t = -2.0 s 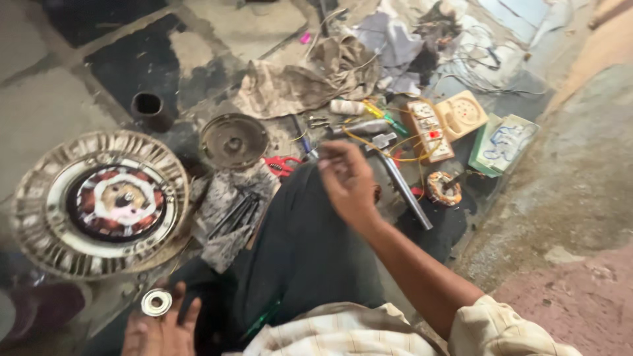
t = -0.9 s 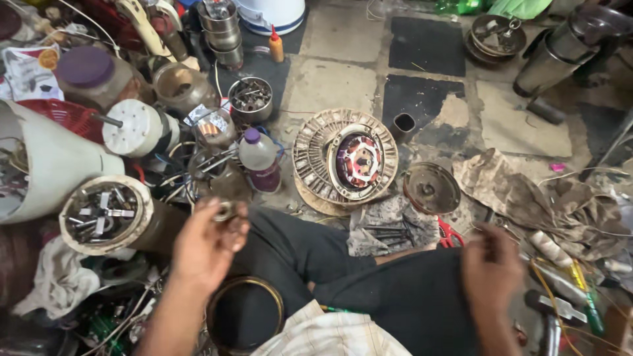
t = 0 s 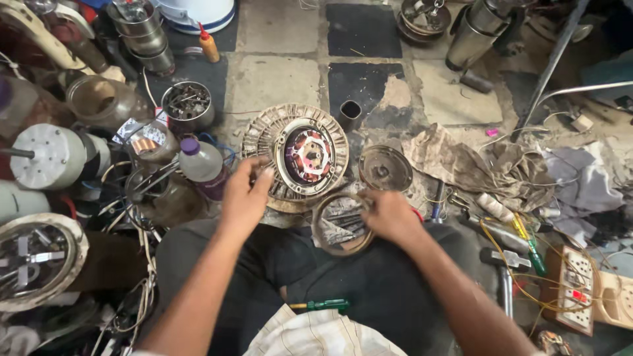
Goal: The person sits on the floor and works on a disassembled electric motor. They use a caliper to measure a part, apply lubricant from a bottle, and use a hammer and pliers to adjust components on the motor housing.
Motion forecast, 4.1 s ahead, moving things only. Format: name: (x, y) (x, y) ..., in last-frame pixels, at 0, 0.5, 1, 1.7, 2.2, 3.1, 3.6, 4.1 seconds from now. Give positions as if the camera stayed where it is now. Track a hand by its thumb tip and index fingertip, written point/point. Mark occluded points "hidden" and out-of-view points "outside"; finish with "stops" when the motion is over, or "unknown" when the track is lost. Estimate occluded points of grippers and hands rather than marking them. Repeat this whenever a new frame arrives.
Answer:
small steel ball bearing: (262, 173) hidden hidden hidden hidden (330, 225) stops
brass-coloured metal ring: (343, 223) (362, 228) (355, 227) (344, 225) stops
orange oil bottle with red nozzle: (209, 45) (209, 45) (239, 25) outside (422, 185) (366, 211) stops
left hand: (267, 170)/(266, 160) outside (231, 13)/(231, 1) outside (357, 187)/(357, 178) (314, 215)/(337, 217) stops
right hand: (365, 216)/(360, 198) (379, 222)/(379, 209) (384, 216)/(385, 205) (391, 125)/(405, 106) (408, 198)/(428, 172) (384, 217)/(375, 192) (387, 215)/(377, 190) (390, 213)/(378, 189)

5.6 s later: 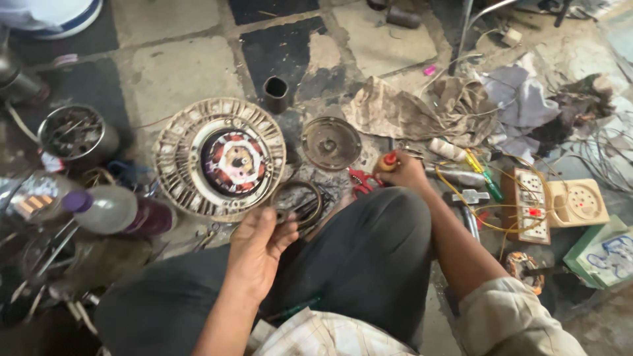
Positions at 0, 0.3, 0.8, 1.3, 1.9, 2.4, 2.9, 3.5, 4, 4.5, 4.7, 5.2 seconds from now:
small steel ball bearing: (282, 216) (265, 229) (215, 221) (191, 237) (190, 222) (200, 216) (205, 218) (200, 232) (204, 200) (204, 187) stops
brass-coloured metal ring: (297, 206) (297, 206) (297, 206) (297, 206) (297, 206) (297, 206) (297, 206) (297, 206) (297, 206) (297, 206) (297, 206) (297, 190)
motor stator in housing with copper windings: (234, 162) (234, 162) (234, 162) (250, 148) (215, 76) (209, 62) (207, 69) stops
large ribbed spool stand: (221, 158) (221, 158) (221, 158) (232, 150) (196, 79) stops
round metal motor end cover: (330, 143) (330, 143) (330, 143) (330, 143) (330, 143) (330, 143) (333, 135) (302, 130) (225, 182) stops
left hand: (266, 212)/(274, 211) (255, 215)/(270, 218) (206, 232)/(220, 219) (194, 247)/(198, 232) (180, 228)/(196, 219) (200, 226)/(204, 218) (198, 232)/(207, 221) (183, 232)/(200, 228) (191, 197)/(202, 201) (193, 187)/(201, 191) (191, 187)/(197, 190) (200, 187)/(207, 183)
right hand: (377, 176)/(385, 159) (377, 178)/(386, 158) (398, 136)/(400, 117) (291, 142)/(264, 142) (262, 73)/(248, 81) (264, 67)/(245, 72) (344, 119)/(351, 106) (320, 111)/(325, 107) (244, 166)/(249, 161) (262, 162)/(260, 151) (283, 177)/(281, 164) (281, 182)/(281, 170)

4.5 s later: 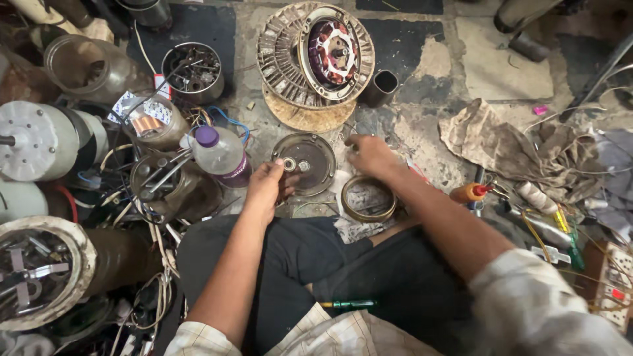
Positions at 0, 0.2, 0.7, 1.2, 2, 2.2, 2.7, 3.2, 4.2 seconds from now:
small steel ball bearing: (289, 164) (286, 162) (290, 163) (295, 173) (309, 173) (324, 182) (365, 151) (410, 129) hidden
grey grease-stained rag: (358, 227) (358, 227) (358, 227) (358, 227) (358, 227) (358, 227) (358, 227) (371, 229) (365, 232)
left hand: (280, 161)/(284, 167) (277, 160)/(281, 165) (286, 163)/(292, 161) (294, 173)/(295, 167) (306, 177)/(308, 167) (315, 186)/(316, 174) (351, 165)/(348, 155) (358, 235)/(358, 226) (357, 258)/(349, 252)
right hand: (347, 157)/(348, 146) (368, 179)/(368, 166) (362, 183)/(364, 171) (366, 174)/(367, 161) (357, 188)/(355, 170) (338, 185)/(338, 177) (380, 147)/(374, 148) (415, 126)/(418, 131) (472, 133)/(468, 129)

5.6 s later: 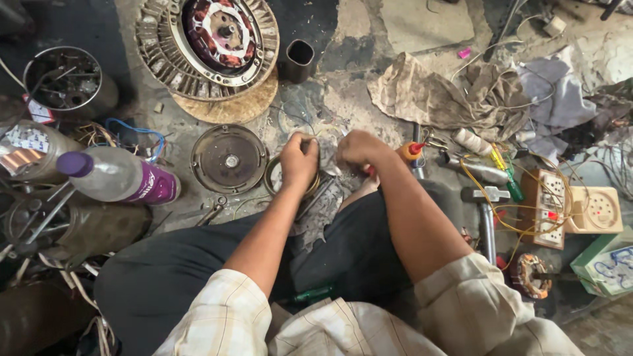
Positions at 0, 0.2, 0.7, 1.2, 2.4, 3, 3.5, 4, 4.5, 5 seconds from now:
grey stained rag piece: (334, 163) (338, 158) (335, 150) (332, 140) (319, 149) (327, 145) (320, 135) (321, 158) (323, 120) (290, 133)
left hand: (315, 141)/(311, 139) (303, 146)/(302, 139) (305, 139)/(304, 136) (295, 131)/(292, 130) (303, 134)/(299, 143) (318, 146)/(312, 142) (325, 161)/(322, 149) (288, 163)/(288, 159) (292, 172)/(282, 158) (260, 122)/(265, 122)
right hand: (336, 156)/(345, 158) (355, 132)/(358, 144) (356, 123)/(359, 121) (360, 114)/(361, 111) (331, 142)/(330, 131) (330, 125)/(329, 141) (329, 130)/(322, 113) (320, 144)/(327, 149) (333, 112)/(331, 98) (303, 162)/(297, 141)

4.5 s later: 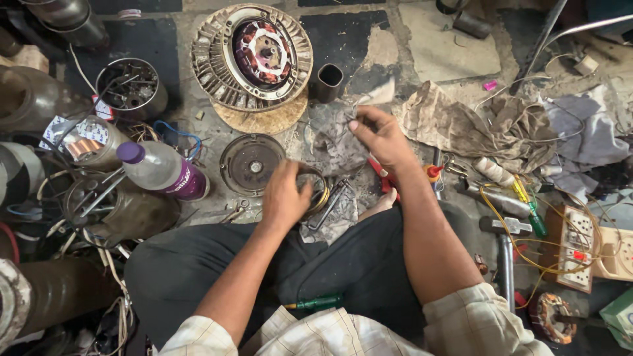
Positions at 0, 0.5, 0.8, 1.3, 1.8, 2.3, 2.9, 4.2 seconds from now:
round metal motor end cover: (254, 165) (254, 165) (254, 165) (254, 165) (254, 165) (254, 165) (254, 165) (248, 153)
grey stained rag piece: (341, 133) (311, 143) (325, 163) (320, 157) (325, 166) (329, 164) (328, 164) (276, 181)
left hand: (309, 179)/(301, 166) (284, 133)/(288, 133) (308, 147)/(308, 152) (320, 174)/(315, 170) (292, 153)/(296, 141) (298, 147)/(297, 123) (306, 141)/(300, 115) (247, 165)/(238, 167)
right hand: (350, 127)/(350, 115) (321, 171)/(316, 153) (314, 168)/(312, 161) (321, 150)/(318, 148) (331, 148)/(329, 149) (341, 134)/(340, 134) (336, 143)/(333, 140) (264, 166)/(267, 157)

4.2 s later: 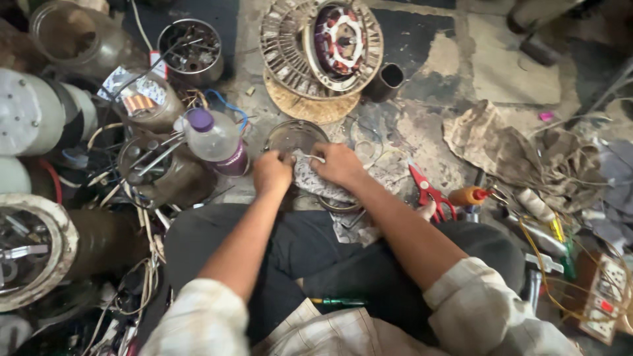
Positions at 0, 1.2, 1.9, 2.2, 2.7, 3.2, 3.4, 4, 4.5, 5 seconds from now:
small steel ball bearing: hidden hidden (295, 145) (294, 145) hidden hidden hidden hidden (321, 161) (307, 146)
round metal motor end cover: (298, 146) (286, 137) (287, 137) (288, 135) (285, 136) (296, 143) (303, 148) (318, 155) (318, 155) (305, 142)
short dark metal pipe: (386, 81) (386, 81) (386, 81) (386, 81) (386, 81) (386, 81) (386, 81) (396, 83) (362, 116) hidden
grey stained rag piece: (318, 180) (311, 166) (318, 174) (319, 173) (320, 174) (315, 166) (333, 166) (357, 171) stops
left hand: (293, 157)/(284, 158) (296, 159)/(279, 143) (285, 157)/(275, 141) (289, 156)/(274, 140) (292, 158)/(274, 139) (287, 162)/(268, 152) (283, 161)/(270, 156) (293, 168)/(279, 162) (290, 168)/(283, 161) (279, 158)/(270, 153)
right hand: (311, 163)/(315, 155) (308, 137)/(310, 122) (302, 154)/(291, 137) (303, 155)/(290, 138) (305, 148)/(295, 145) (319, 153)/(309, 130) (356, 166)/(352, 144) (407, 108)/(418, 81) (375, 129)/(372, 120) (345, 137)/(339, 122)

